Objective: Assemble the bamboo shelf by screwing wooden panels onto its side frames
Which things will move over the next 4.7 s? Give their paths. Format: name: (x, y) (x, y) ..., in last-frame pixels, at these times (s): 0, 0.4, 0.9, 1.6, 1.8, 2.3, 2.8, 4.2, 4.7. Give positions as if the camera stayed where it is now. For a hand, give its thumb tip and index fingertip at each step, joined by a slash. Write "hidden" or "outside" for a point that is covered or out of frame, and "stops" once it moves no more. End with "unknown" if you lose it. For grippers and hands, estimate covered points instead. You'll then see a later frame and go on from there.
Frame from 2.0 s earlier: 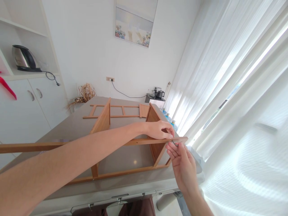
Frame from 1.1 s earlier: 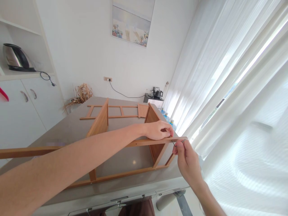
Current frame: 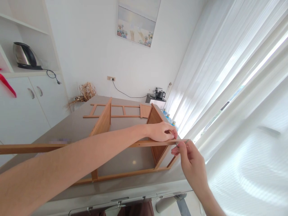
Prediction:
metal hex key: (177, 145) (180, 146) (182, 150) (179, 143) (181, 141) (179, 146) (181, 146) (179, 144) (180, 146)
right hand: (180, 144)/(178, 150) (184, 145)/(180, 146) (188, 147)/(182, 152) (182, 144)/(180, 152) (179, 144)/(180, 152) (184, 143)/(179, 146) (187, 143)/(181, 147) (183, 141)/(178, 147) (186, 140)/(179, 148)

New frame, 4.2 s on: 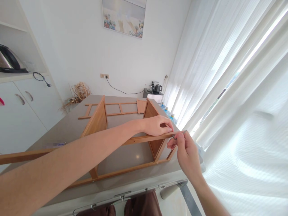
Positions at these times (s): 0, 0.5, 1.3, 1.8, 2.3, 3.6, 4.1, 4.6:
bamboo shelf assembly: (111, 144) (112, 143) (114, 143) (113, 142) (112, 144) (117, 141) (106, 143) (109, 142)
metal hex key: (175, 137) (176, 139) (178, 140) (178, 138) (185, 145) hidden hidden hidden
left hand: (172, 130)/(173, 134) (173, 132)/(174, 135) (174, 132)/(174, 134) (173, 132)/(174, 134) (173, 132)/(174, 135) (173, 128)/(170, 131) (170, 129)/(169, 133) (171, 126)/(170, 129)
right hand: (179, 133)/(175, 140) (181, 133)/(176, 141) (184, 134)/(176, 140) (182, 136)/(175, 141) (186, 139)/(182, 148) (154, 156)/(159, 149) (154, 156)/(155, 161) (153, 156)/(156, 159)

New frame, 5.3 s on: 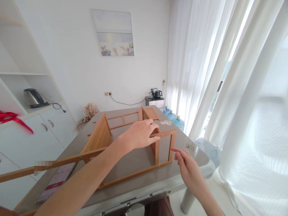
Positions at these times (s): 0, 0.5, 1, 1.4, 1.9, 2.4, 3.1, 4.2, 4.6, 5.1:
bamboo shelf assembly: (106, 150) (108, 150) (108, 153) (111, 153) (110, 156) (107, 155) (104, 155) (108, 151) stops
metal hex key: hidden (170, 142) (168, 135) (166, 136) (162, 135) (163, 134) (163, 131) (180, 139) hidden hidden
left hand: (161, 136)/(159, 130) (158, 137)/(161, 130) (154, 138)/(159, 131) (155, 137)/(161, 133) (151, 138)/(158, 133) (155, 138)/(158, 133) (153, 139)/(157, 135) (156, 140)/(161, 133) (156, 162)/(152, 158) (158, 167)/(154, 162)
right hand: (178, 152)/(171, 148) (173, 140)/(169, 143) (165, 136)/(164, 138) (164, 137)/(162, 140) (161, 134)/(160, 138) (161, 133)/(163, 140) (160, 134)/(163, 141) (176, 142)/(181, 153) (199, 153)/(202, 163) (194, 149)/(197, 149)

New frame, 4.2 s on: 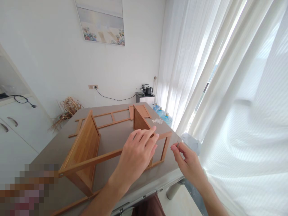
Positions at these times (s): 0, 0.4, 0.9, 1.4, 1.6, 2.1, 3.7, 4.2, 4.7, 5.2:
bamboo shelf assembly: (94, 160) (94, 160) (96, 159) (95, 161) (93, 161) (96, 166) (103, 161) (104, 160) (102, 167) (95, 161)
small metal screw: hidden hidden (182, 146) (182, 147) (183, 148) (167, 163) hidden hidden hidden (157, 175)
left hand: (153, 148)/(159, 139) (150, 166)/(146, 162) (151, 170)/(147, 165) (150, 170)/(148, 167) (151, 170)/(148, 167) (150, 169)/(147, 165) (147, 169)/(149, 161) (147, 168)/(149, 157) (148, 167)/(148, 157) (150, 169)/(148, 162)
right hand: (173, 148)/(178, 158) (191, 154)/(193, 163) (184, 148)/(186, 148) (183, 148)/(185, 149) (183, 148)/(185, 151) (168, 164)/(167, 168) unknown

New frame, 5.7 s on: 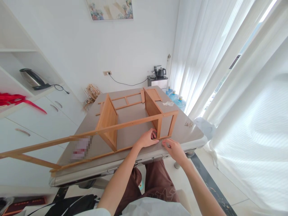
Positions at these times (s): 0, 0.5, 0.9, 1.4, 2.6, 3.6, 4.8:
left hand: (158, 141)/(157, 134) (158, 142)/(157, 134) (158, 142)/(157, 134) (158, 142)/(157, 133) (158, 141)/(157, 134) (161, 143)/(157, 139) (155, 149)/(157, 146)

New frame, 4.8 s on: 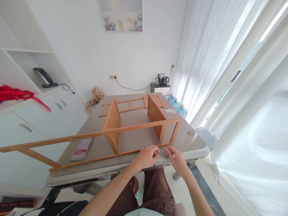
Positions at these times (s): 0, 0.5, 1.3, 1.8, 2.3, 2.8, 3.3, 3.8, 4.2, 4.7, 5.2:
metal hex key: (168, 154) (169, 152) (165, 148) (162, 146) (161, 148) (162, 148) (168, 146) (162, 148) stops
left hand: (157, 155)/(159, 152) (156, 150)/(157, 148) (154, 146)/(156, 144) (152, 146)/(154, 146) stops
right hand: (167, 150)/(166, 152) (168, 150)/(167, 154) (165, 147)/(165, 152) (163, 145)/(162, 150) (162, 146)/(161, 151) (163, 145)/(162, 151) (167, 145)/(167, 150) (163, 146)/(163, 151) stops

